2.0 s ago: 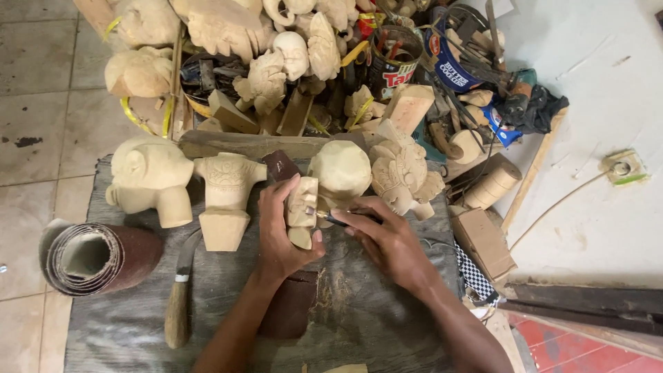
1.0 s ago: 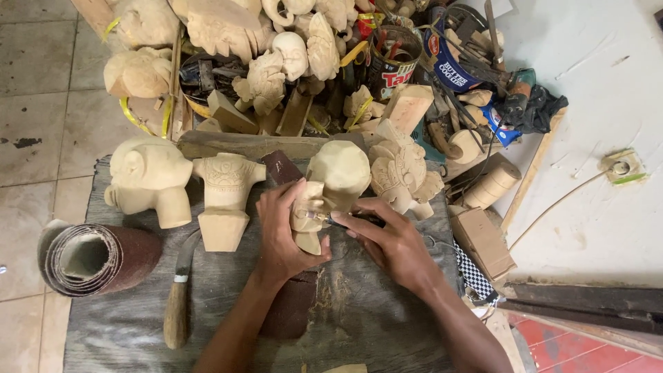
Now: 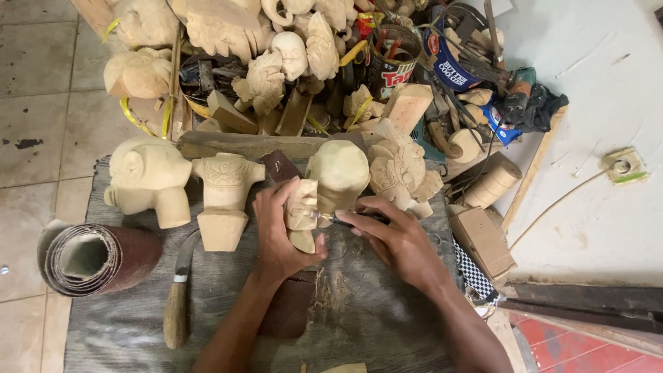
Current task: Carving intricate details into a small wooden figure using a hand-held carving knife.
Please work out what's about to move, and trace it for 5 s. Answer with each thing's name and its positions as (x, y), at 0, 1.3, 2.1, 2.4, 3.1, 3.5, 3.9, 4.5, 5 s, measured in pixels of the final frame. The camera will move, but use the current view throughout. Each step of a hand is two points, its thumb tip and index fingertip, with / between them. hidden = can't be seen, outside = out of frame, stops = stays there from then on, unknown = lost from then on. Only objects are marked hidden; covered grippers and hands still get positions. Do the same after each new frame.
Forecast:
small carved wooden figure: (301, 210) (284, 209) (291, 216) (294, 214) (288, 198) (294, 201) (300, 204) stops
black rotary carving tool: (357, 218) (323, 231) (323, 236) (327, 225) (348, 221) (353, 213) stops
left hand: (328, 243)/(295, 181) (272, 268)/(259, 172) (271, 272)/(280, 177) (271, 268)/(285, 179) (301, 217)/(267, 187) (292, 216)/(268, 187) (303, 219)/(276, 188) (304, 221)/(277, 190) (299, 218)/(273, 186)
right hand: (360, 229)/(339, 215) (333, 239)/(317, 221) (331, 244)/(317, 223) (336, 233)/(323, 213) (344, 228)/(338, 203) (355, 221)/(346, 201) (353, 222)/(339, 205) (345, 232)/(329, 212) (347, 231)/(334, 211)

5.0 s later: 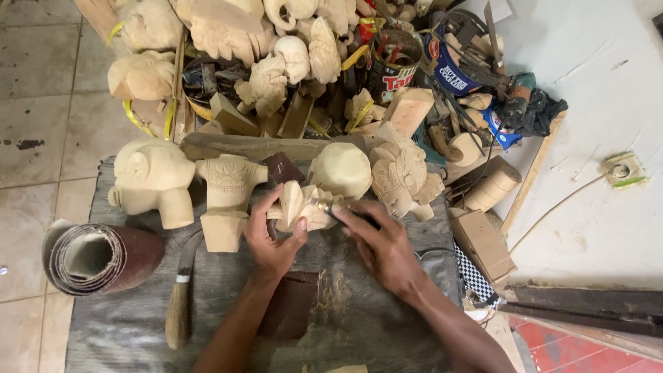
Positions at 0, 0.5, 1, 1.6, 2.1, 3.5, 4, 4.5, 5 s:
black rotary carving tool: (354, 216) (349, 213) (343, 217) (343, 217) (345, 220) (345, 221) (338, 221) (339, 222) (344, 218)

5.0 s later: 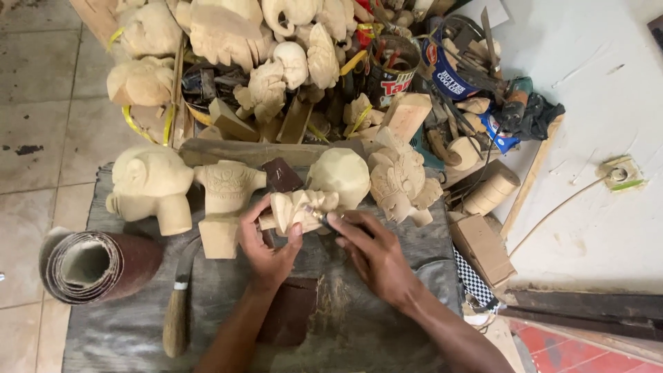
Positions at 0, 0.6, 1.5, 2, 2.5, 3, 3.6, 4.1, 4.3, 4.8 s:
small carved wooden figure: (297, 210) (288, 202) (291, 203) (290, 197) (287, 194) (289, 194) (290, 194) (288, 193) (289, 194) (283, 199)
black rotary carving tool: (342, 224) (345, 223) (349, 213) (343, 220) (339, 220) (340, 220) (344, 219) (343, 217) (343, 219) (353, 229)
left hand: (298, 226)/(267, 197) (284, 220)/(231, 199) (313, 229)/(242, 185) (309, 224)/(237, 188) (302, 216)/(239, 197) (301, 216)/(247, 201) (302, 215)/(243, 198) (299, 216)/(249, 195) (297, 216)/(256, 195) (300, 221)/(250, 194)
right hand: (342, 239)/(330, 219) (352, 228)/(337, 206) (353, 227)/(340, 204) (343, 238)/(328, 217) (339, 243)/(325, 220) (339, 239)/(325, 220) (341, 237)/(326, 216) (343, 235)/(328, 213) (344, 237)/(327, 216) (348, 235)/(338, 210)

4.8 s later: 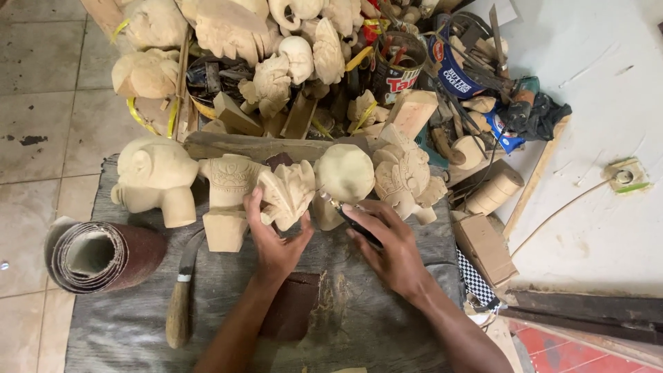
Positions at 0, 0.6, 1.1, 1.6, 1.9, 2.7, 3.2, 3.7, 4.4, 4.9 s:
small carved wooden figure: (288, 194) (291, 192) (301, 188) (303, 187) (310, 189) (309, 186) (313, 190) (308, 188) stops
black rotary carving tool: (357, 225) (345, 217) (348, 218) (347, 222) (350, 220) (348, 221) (339, 226) (338, 227) (337, 226) (342, 222)
left hand: (304, 216)/(255, 188) (305, 219)/(278, 183) (309, 218)/(284, 183) (307, 215)/(287, 185) (311, 216)/(296, 188) (310, 213)/(294, 182) (313, 217)/(299, 187) (310, 214)/(294, 187) stops
right hand: (352, 231)/(343, 206) (351, 229)/(336, 207) (351, 231)/(334, 212) (347, 239)/(329, 219) (350, 236)/(333, 216) (351, 242)/(333, 221) (348, 241)/(331, 217) stops

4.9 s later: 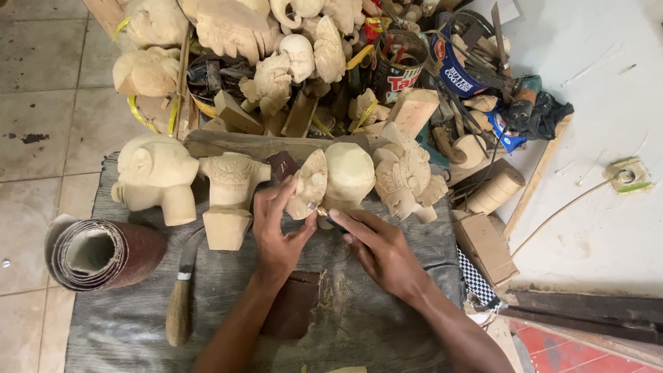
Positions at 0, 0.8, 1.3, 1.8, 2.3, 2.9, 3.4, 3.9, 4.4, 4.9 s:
small carved wooden figure: (308, 185) (315, 191) (312, 192) (310, 192) (310, 193) (310, 193) (309, 194) (306, 199) (303, 204) (303, 205)
black rotary carving tool: (342, 221) (346, 220) (346, 220) (345, 219) (344, 220) (344, 219) (341, 219) (346, 219) (354, 223) (359, 223)
left hand: (313, 213)/(294, 182) (321, 218)/(305, 196) (321, 218)/(304, 196) (322, 218)/(303, 193) (320, 216)/(303, 194) (319, 216)/(303, 192) (321, 217)/(302, 191) (319, 217)/(301, 192) stops
right hand: (350, 237)/(332, 212) (347, 238)/(334, 215) (346, 238)/(334, 216) (348, 238)/(336, 216) (347, 238)/(335, 216) (347, 236)/(334, 213) (349, 234)/(336, 212) (345, 233)/(335, 209) (346, 236)/(347, 206) (362, 253)/(357, 219)

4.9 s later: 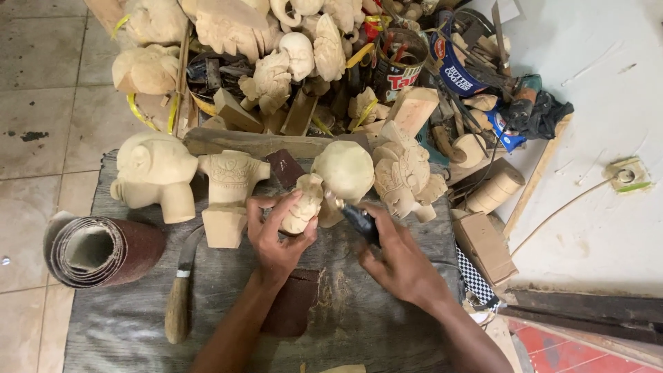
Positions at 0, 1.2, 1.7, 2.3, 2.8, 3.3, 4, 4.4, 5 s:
black rotary carving tool: (358, 222) (346, 211) (339, 225) (333, 222) stops
right hand: (361, 252)/(356, 218) (359, 248)/(347, 192) (349, 243)/(334, 215) (351, 238)/(333, 207) (350, 236)/(331, 201) (350, 238)/(333, 206) (349, 236)/(332, 200) (347, 236)/(329, 200) (344, 232)/(329, 196)

